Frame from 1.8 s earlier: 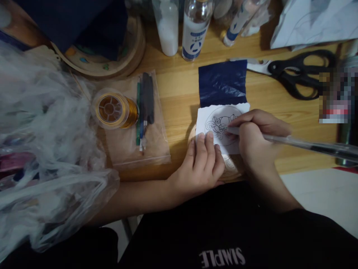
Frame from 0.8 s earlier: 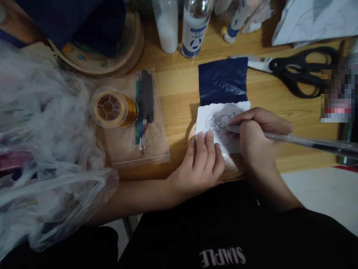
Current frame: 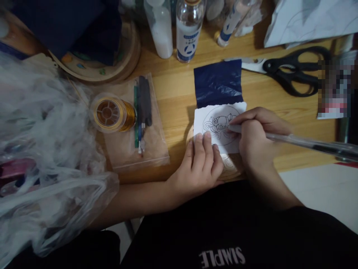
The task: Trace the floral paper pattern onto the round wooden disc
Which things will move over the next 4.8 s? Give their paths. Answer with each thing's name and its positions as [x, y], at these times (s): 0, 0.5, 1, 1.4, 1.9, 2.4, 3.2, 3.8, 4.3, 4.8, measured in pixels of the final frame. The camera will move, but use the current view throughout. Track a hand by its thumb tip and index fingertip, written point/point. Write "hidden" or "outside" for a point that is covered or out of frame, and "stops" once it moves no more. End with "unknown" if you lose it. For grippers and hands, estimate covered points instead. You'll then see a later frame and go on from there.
clear ballpoint pen: [292, 140] [294, 140] [293, 139] [291, 139] [291, 138] [291, 137] [291, 137] [292, 141] [298, 144] [296, 140]

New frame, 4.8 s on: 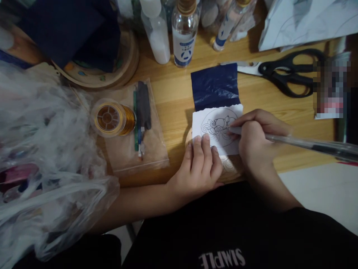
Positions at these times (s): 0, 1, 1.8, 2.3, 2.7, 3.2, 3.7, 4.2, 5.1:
clear ballpoint pen: [293, 141] [289, 139] [290, 139] [316, 137] [341, 148] [311, 154] [307, 150] [305, 149] [301, 145]
right hand: [243, 125]/[230, 128] [246, 127]/[232, 130] [244, 128]/[229, 131] [266, 120]/[261, 118] [284, 121]/[281, 118] [252, 127]/[240, 129] [249, 128]/[239, 131] [249, 128]/[237, 130] [246, 128]/[236, 131]

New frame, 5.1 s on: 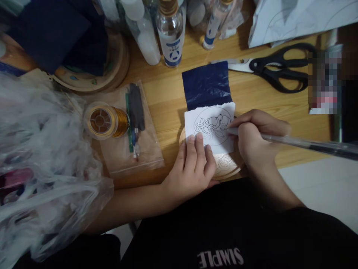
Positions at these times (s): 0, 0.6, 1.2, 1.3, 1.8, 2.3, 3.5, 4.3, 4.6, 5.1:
right hand: [239, 125]/[228, 129] [241, 125]/[229, 128] [242, 126]/[229, 128] [241, 126]/[228, 128] [243, 125]/[230, 126] [241, 125]/[229, 127] [249, 125]/[234, 124] stops

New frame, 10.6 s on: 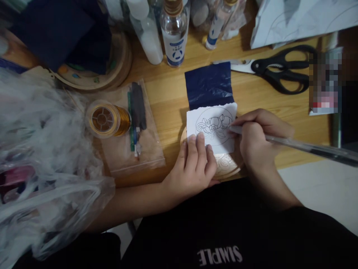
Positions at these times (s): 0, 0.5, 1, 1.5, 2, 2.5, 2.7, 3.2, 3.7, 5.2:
clear ballpoint pen: [293, 145] [290, 143] [289, 141] [287, 139] [285, 138] [291, 141] [290, 141] [290, 141] [294, 141] [291, 140]
right hand: [244, 125]/[230, 125] [242, 124]/[229, 125] [243, 126]/[228, 126] [243, 127]/[228, 127] [243, 127]/[228, 127] [250, 126]/[239, 122] [245, 127]/[230, 128] [243, 126]/[229, 128] [245, 124]/[231, 124] [246, 124]/[230, 124]

